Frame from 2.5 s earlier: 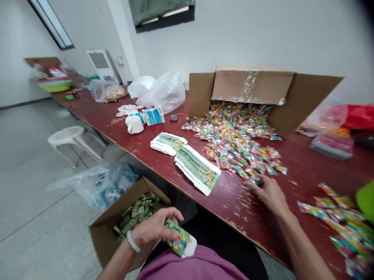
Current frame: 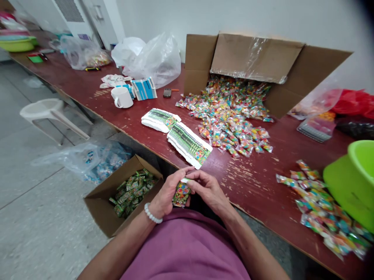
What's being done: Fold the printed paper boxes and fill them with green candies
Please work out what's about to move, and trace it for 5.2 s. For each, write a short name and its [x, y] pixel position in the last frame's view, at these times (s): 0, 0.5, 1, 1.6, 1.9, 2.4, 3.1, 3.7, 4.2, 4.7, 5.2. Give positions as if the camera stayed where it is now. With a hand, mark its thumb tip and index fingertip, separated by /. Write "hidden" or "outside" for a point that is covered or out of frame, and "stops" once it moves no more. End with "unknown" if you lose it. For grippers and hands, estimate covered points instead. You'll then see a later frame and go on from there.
green printed paper box: [200, 154] [200, 154] [200, 154] [200, 154] [202, 154] [199, 164] [188, 193] [187, 183] [190, 196] [186, 181] [185, 177]
left hand: [188, 171]/[195, 168] [188, 171]/[196, 181] [182, 170]/[188, 170] [146, 170]/[137, 162] [159, 169]/[156, 160] [190, 176]/[192, 166] [189, 196]/[201, 198] [195, 199]/[197, 204] [197, 220]/[196, 205] [196, 194]/[196, 187] [188, 180]/[181, 160]
right hand: [187, 183]/[187, 182] [189, 181]/[185, 184] [175, 206]/[179, 173] [198, 160]/[208, 143] [199, 159]/[209, 144] unknown

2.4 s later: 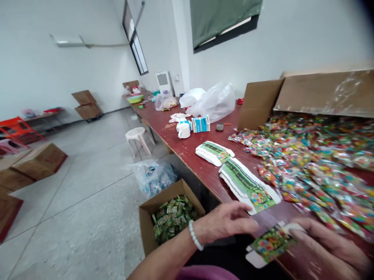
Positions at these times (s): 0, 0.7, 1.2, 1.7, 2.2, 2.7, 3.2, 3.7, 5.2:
green printed paper box: [269, 216] [268, 261] [258, 243] [261, 264] [255, 238] [256, 231] [260, 262] [247, 251] [230, 254]
left hand: [263, 233]/[259, 217] [272, 265]/[283, 277] [273, 272]/outside outside [272, 264]/[266, 251] [259, 237]/[244, 204] [271, 257]/[258, 224] [249, 222]/[271, 243] [237, 256]/[236, 238]

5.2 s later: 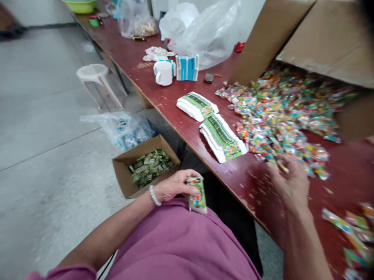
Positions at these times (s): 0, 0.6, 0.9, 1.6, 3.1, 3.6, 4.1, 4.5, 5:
green printed paper box: [196, 194] [201, 184] [220, 189] [214, 191] [195, 182] hidden hidden hidden hidden
green printed paper box: [233, 151] [233, 151] [233, 151] [233, 151] [233, 151] [229, 153] [233, 160] [217, 188] [215, 181]
wrapped colorful candy: [282, 165] [287, 166] [262, 172] hidden hidden hidden hidden hidden hidden
left hand: [202, 193]/[202, 181] [206, 188]/[207, 180] [228, 196]/[234, 183] [226, 179]/[227, 179] [201, 167]/[203, 165] [215, 165]/[216, 161] [224, 174]/[220, 174] [223, 199]/[228, 209] [228, 193]/[226, 193]

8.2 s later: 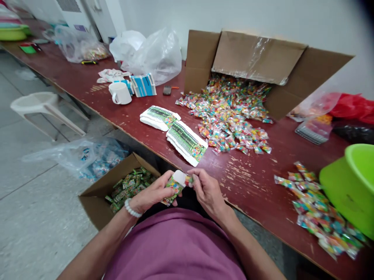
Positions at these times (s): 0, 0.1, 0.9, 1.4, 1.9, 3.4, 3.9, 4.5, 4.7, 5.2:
green printed paper box: [174, 189] [178, 192] [180, 193] [180, 194] [179, 197] hidden hidden hidden hidden hidden
green printed paper box: [198, 152] [198, 152] [198, 152] [198, 152] [198, 152] [197, 151] [197, 152] [203, 155] [211, 154] [194, 191]
left hand: [179, 191]/[182, 182] [182, 197]/[186, 187] [184, 198]/[190, 186] [182, 176]/[193, 178] [181, 174]/[187, 179] [130, 168]/[127, 164] [177, 166]/[178, 154] [198, 161]/[197, 150] [200, 161]/[200, 150] [201, 201]/[205, 204]
right hand: [194, 176]/[188, 173] [191, 176]/[186, 174] [193, 175]/[195, 166] [193, 181]/[188, 174] [187, 183]/[184, 183] [193, 157]/[201, 137] [195, 161]/[203, 143] [197, 164]/[208, 147] [206, 157]/[214, 149] [197, 184]/[196, 160]

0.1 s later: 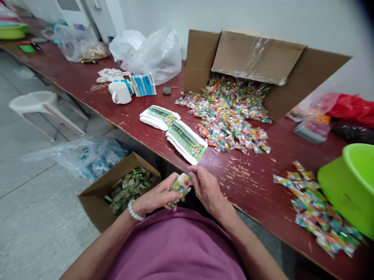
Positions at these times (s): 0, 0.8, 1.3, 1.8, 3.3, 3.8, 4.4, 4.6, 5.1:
green printed paper box: [197, 151] [197, 151] [197, 151] [197, 151] [197, 151] [197, 152] [203, 155] [210, 154] [194, 190]
left hand: [182, 196]/[186, 187] [184, 198]/[190, 186] [182, 175]/[193, 178] [181, 173]/[188, 178] [130, 167]/[127, 164] [177, 166]/[178, 153] [198, 161]/[197, 150] [200, 161]/[200, 150] [201, 200]/[205, 203]
right hand: [191, 175]/[186, 174] [193, 175]/[195, 165] [193, 181]/[188, 174] [187, 183]/[184, 183] [193, 157]/[201, 137] [194, 161]/[203, 144] [197, 164]/[208, 147] [206, 157]/[214, 149] [197, 183]/[196, 159]

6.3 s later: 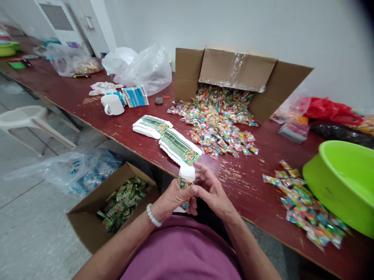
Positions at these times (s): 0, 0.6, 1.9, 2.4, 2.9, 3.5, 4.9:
green printed paper box: [185, 185] [185, 187] [186, 195] [182, 201] [183, 196] [183, 199] [176, 209]
left hand: [199, 189]/[203, 194] [202, 194]/[198, 195] [188, 187]/[191, 184] [181, 178]/[194, 192] [183, 177]/[194, 180] [187, 181]/[194, 180] [179, 209]/[177, 202]
right hand: [192, 187]/[194, 165] [189, 182]/[186, 174] [194, 182]/[196, 175] [192, 185]/[186, 183] [187, 183]/[188, 184] [188, 187]/[187, 190] [235, 150]/[234, 149]

